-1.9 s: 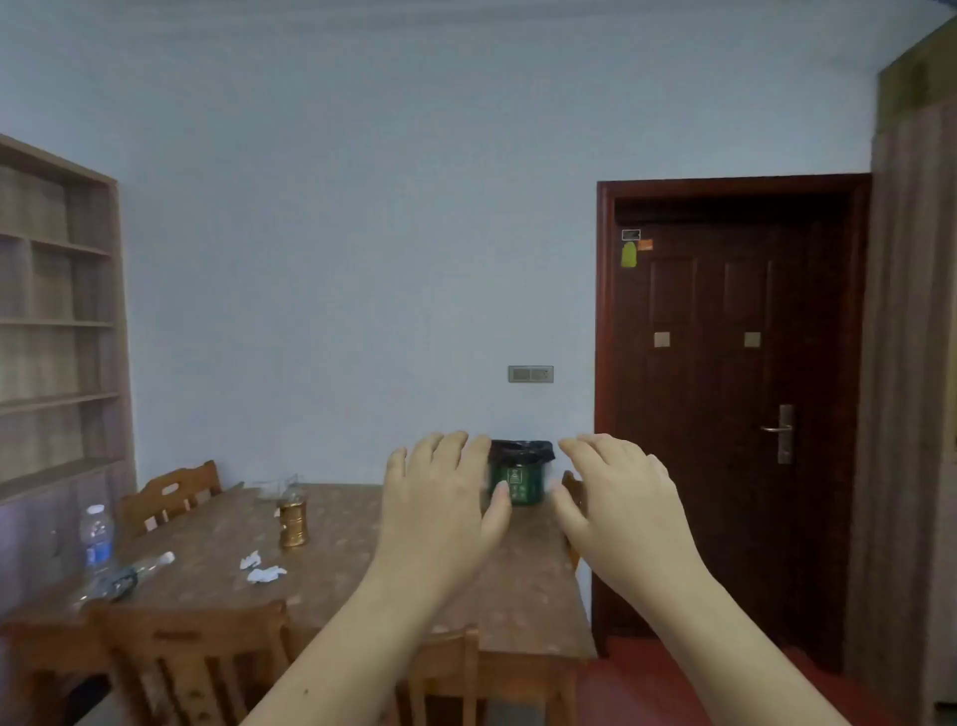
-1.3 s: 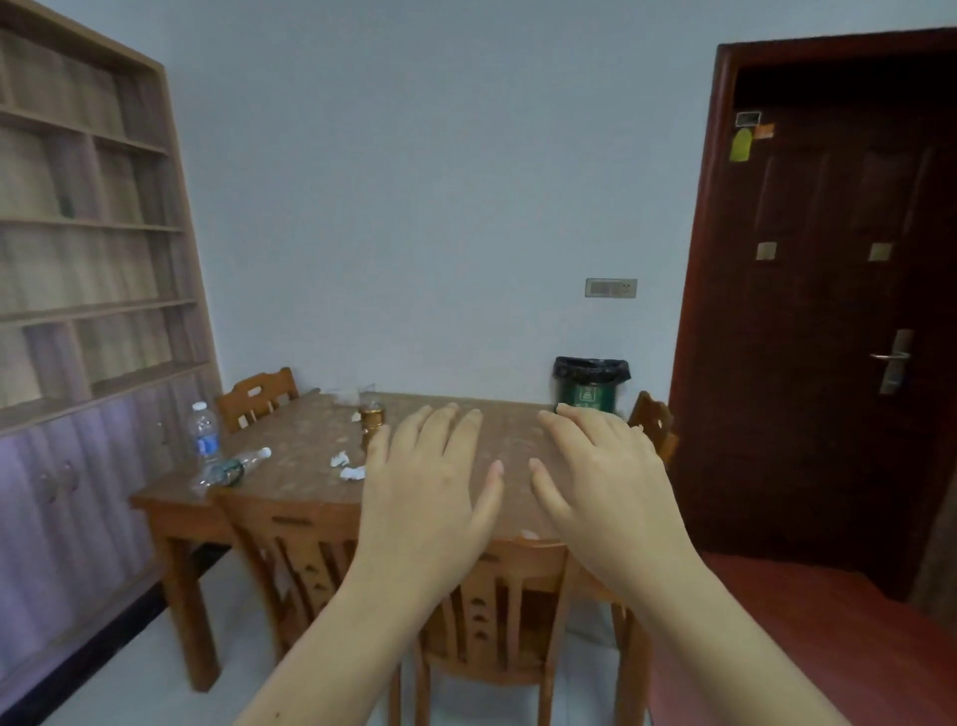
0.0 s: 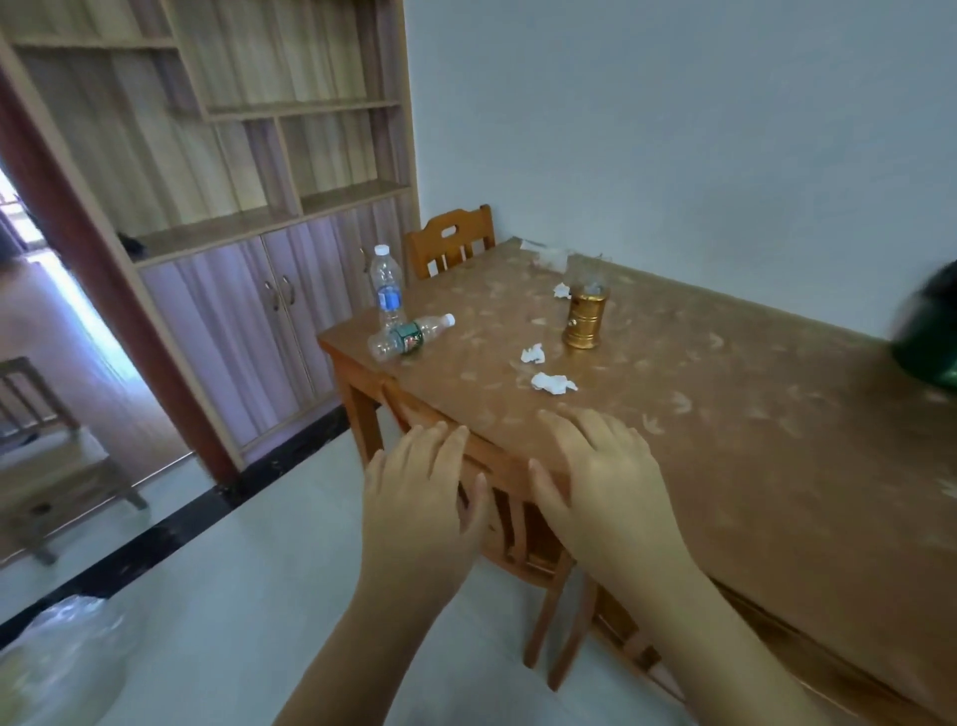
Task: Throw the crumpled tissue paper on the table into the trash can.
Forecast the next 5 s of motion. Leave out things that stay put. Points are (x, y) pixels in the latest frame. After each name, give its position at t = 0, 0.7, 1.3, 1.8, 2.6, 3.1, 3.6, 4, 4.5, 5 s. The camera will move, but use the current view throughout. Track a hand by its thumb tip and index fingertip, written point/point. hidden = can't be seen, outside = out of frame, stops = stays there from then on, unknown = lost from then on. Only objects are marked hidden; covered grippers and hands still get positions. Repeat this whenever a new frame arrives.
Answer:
small crumpled white tissue: (532, 355) (532, 355) (532, 355) (532, 355) (529, 370) (519, 346) (522, 319) (557, 364) (835, 676) outside
larger crumpled white tissue: (553, 383) (553, 383) (553, 383) (548, 382) (543, 402) (554, 389) (552, 353) (585, 433) outside outside
left hand: (482, 474)/(461, 438) (396, 342)/(392, 331) (504, 333)/(507, 331) (528, 353)/(537, 350) (527, 373)/(533, 367) (518, 349)/(524, 338) (523, 327)/(530, 311) (555, 371)/(573, 369) (837, 694)/(879, 705) outside
right hand: (541, 457)/(545, 419) (438, 333)/(450, 326) (535, 345)/(545, 349) (548, 374)/(555, 368) (537, 400)/(545, 392) (548, 381)/(552, 384) (541, 346)/(539, 336) (574, 413)/(581, 401) outside outside

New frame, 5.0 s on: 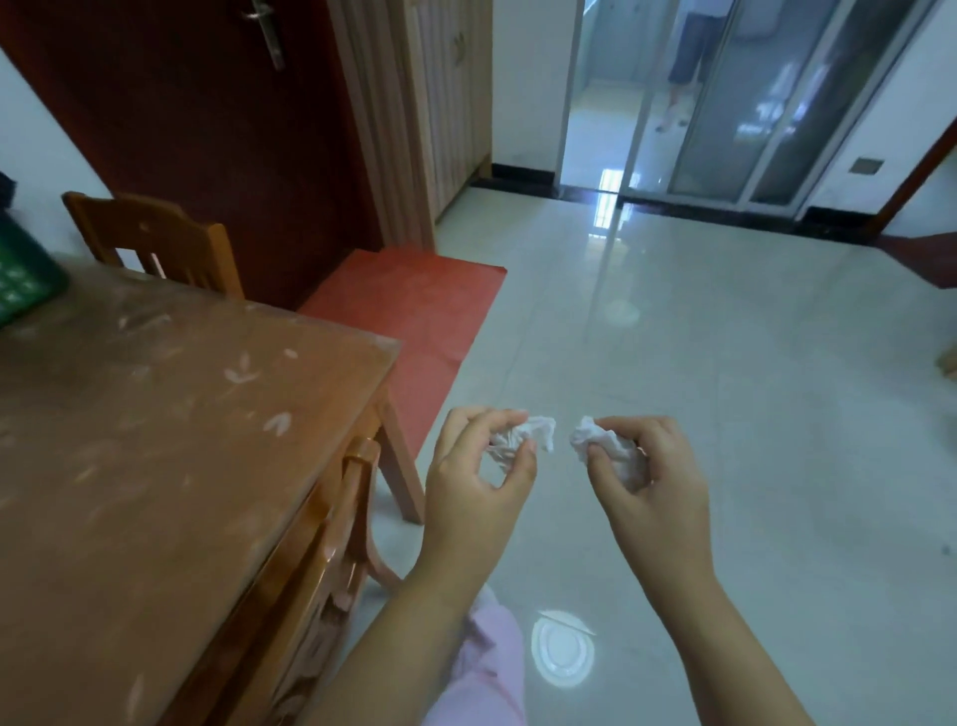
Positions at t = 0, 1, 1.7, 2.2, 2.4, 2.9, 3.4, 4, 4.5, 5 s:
small crumpled white tissue: (522, 439) (419, 129) (301, 91) (162, 103) (118, 111) (13, 119) outside outside hidden hidden
larger crumpled white tissue: (607, 448) (459, 114) (326, 79) (180, 84) (127, 94) (13, 94) outside outside hidden hidden
left hand: (528, 437)/(527, 417) (421, 128)/(419, 122) (305, 84)/(296, 85) (163, 89)/(154, 97) (121, 101)/(111, 107) (14, 112)/(0, 107) outside outside outside (18, 134)/outside
right hand: (589, 447)/(591, 432) (452, 123)/(450, 111) (319, 84)/(317, 78) (174, 89)/(167, 80) (124, 96)/(116, 91) (10, 97)/outside outside outside outside (8, 134)/outside

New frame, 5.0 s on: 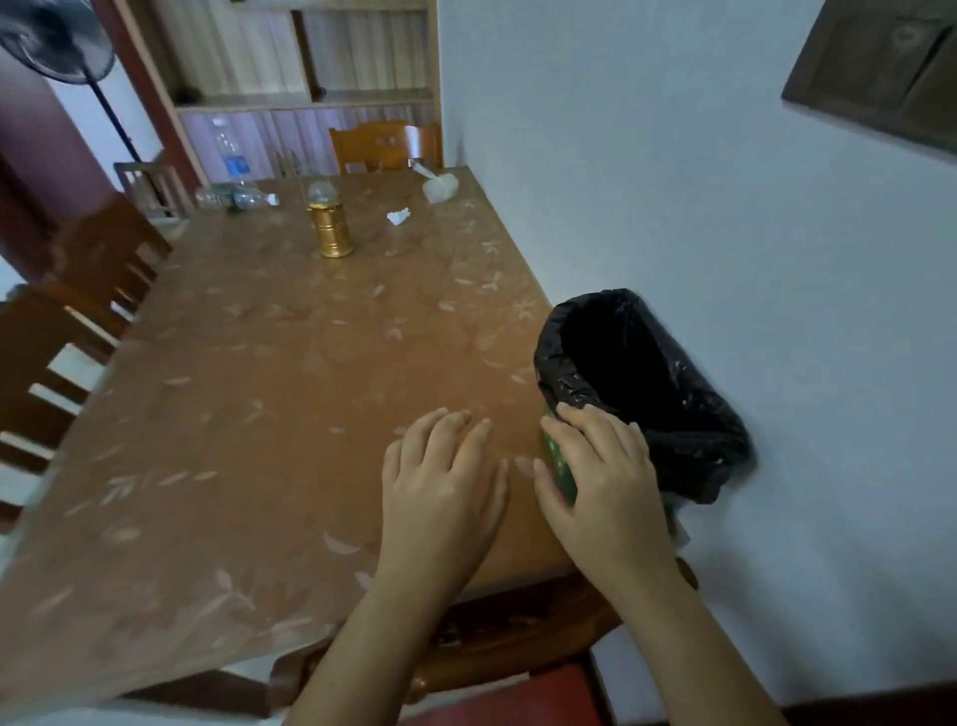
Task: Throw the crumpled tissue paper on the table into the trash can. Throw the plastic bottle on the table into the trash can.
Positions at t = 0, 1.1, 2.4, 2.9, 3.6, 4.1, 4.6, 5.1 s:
left hand: (494, 460)/(479, 429) outside outside outside outside outside/(12, 119) (114, 117)/(128, 118) (196, 140)/(209, 134)
right hand: (540, 458)/(545, 423) outside outside outside outside (2, 117)/(23, 115) (120, 112)/(134, 110) (198, 146)/(214, 149)

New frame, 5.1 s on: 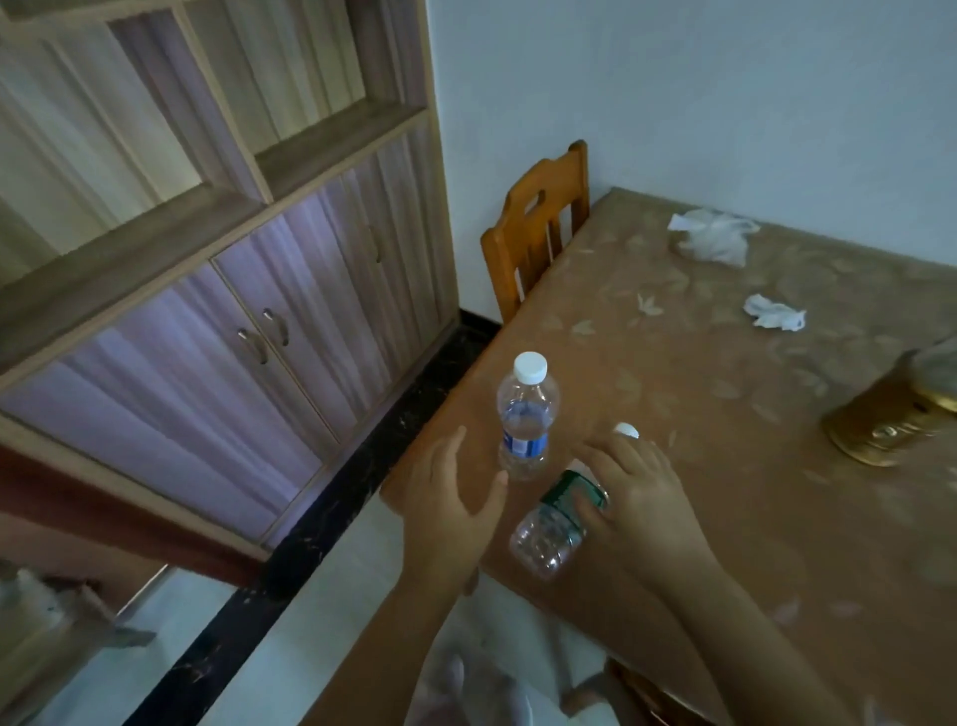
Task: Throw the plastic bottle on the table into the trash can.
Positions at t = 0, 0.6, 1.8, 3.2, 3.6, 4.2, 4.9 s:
clear plastic bottle with blue label: (526, 427) (523, 424) (478, 385) (703, 495) outside hidden hidden
clear plastic bottle with green label: (571, 501) (571, 501) (552, 474) (868, 663) outside hidden hidden
left hand: (504, 471)/(464, 425) (544, 451)/(497, 408) (502, 401)/(468, 358) (737, 543)/(718, 439) outside unknown
right hand: (581, 485)/(579, 455) (572, 514)/(570, 469) (546, 500)/(555, 445) (807, 651)/(948, 699) unknown

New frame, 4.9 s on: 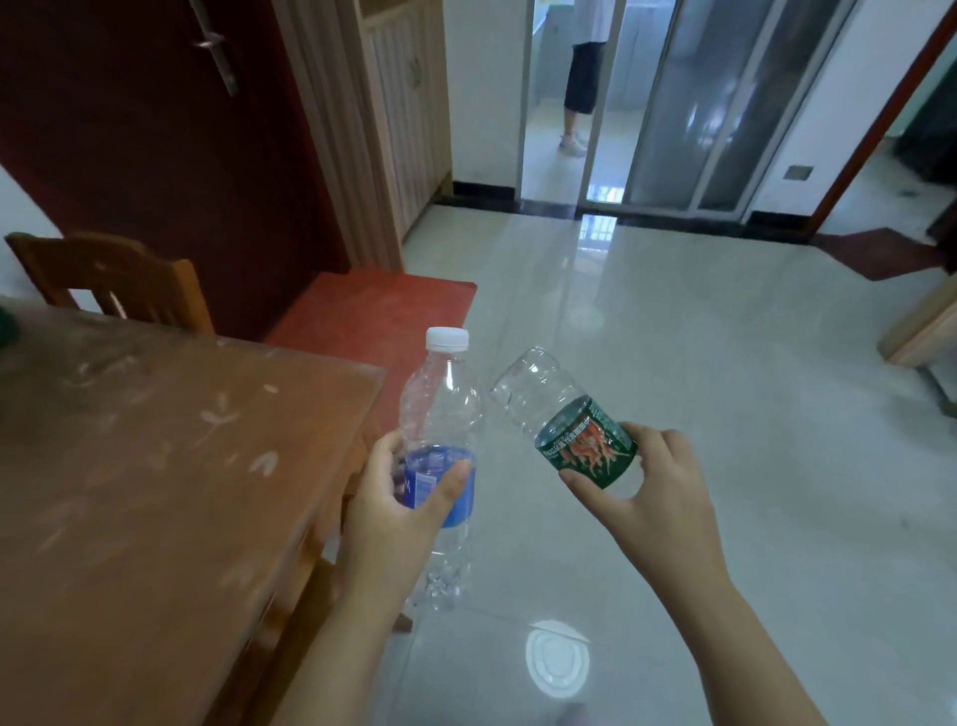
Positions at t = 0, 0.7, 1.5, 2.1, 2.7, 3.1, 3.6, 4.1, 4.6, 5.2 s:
clear plastic bottle with blue label: (440, 469) (478, 229) (315, 146) (207, 97) outside outside outside outside outside outside
clear plastic bottle with green label: (585, 442) (549, 221) (369, 145) (237, 99) (16, 118) outside outside hidden hidden hidden
left hand: (468, 468)/(419, 425) (503, 208)/(464, 208) (326, 125)/(304, 130) (219, 74)/(190, 78) outside outside outside outside outside outside
right hand: (565, 477)/(609, 426) (545, 220)/(564, 194) (364, 136)/(370, 120) (241, 87)/(235, 74) (31, 107)/(9, 94) outside outside outside outside outside

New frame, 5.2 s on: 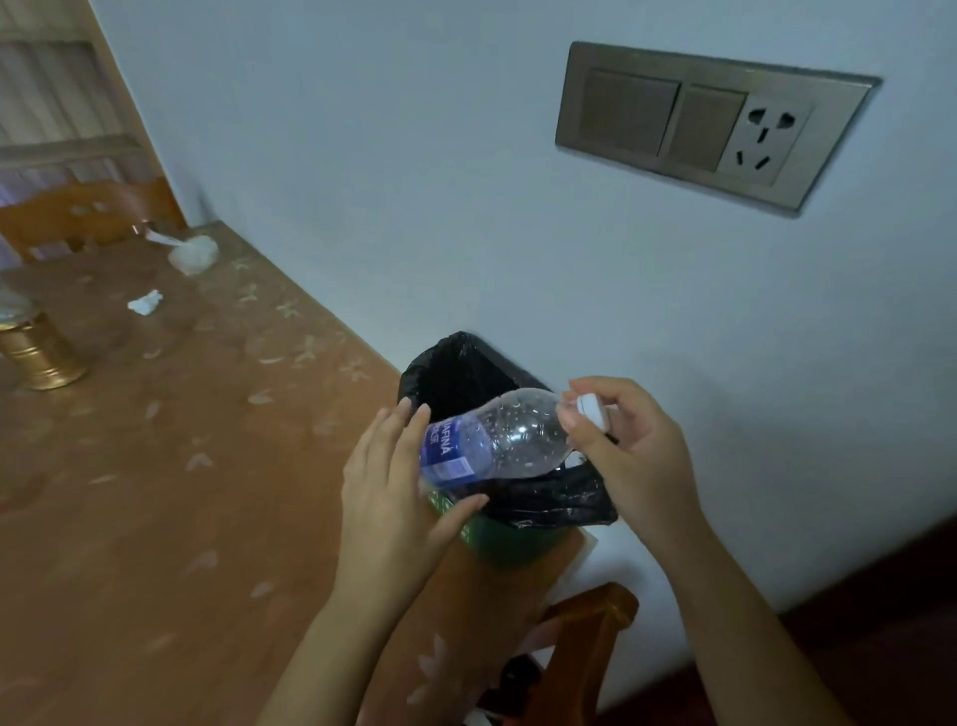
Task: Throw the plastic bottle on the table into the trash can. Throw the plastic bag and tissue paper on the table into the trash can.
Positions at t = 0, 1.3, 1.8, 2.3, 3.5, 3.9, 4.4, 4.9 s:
left hand: (486, 492)/(426, 400) (474, 498)/(440, 473) (338, 685)/(294, 657) unknown
right hand: (561, 409)/(565, 387) (515, 455)/(513, 434) (375, 645)/(363, 594) unknown

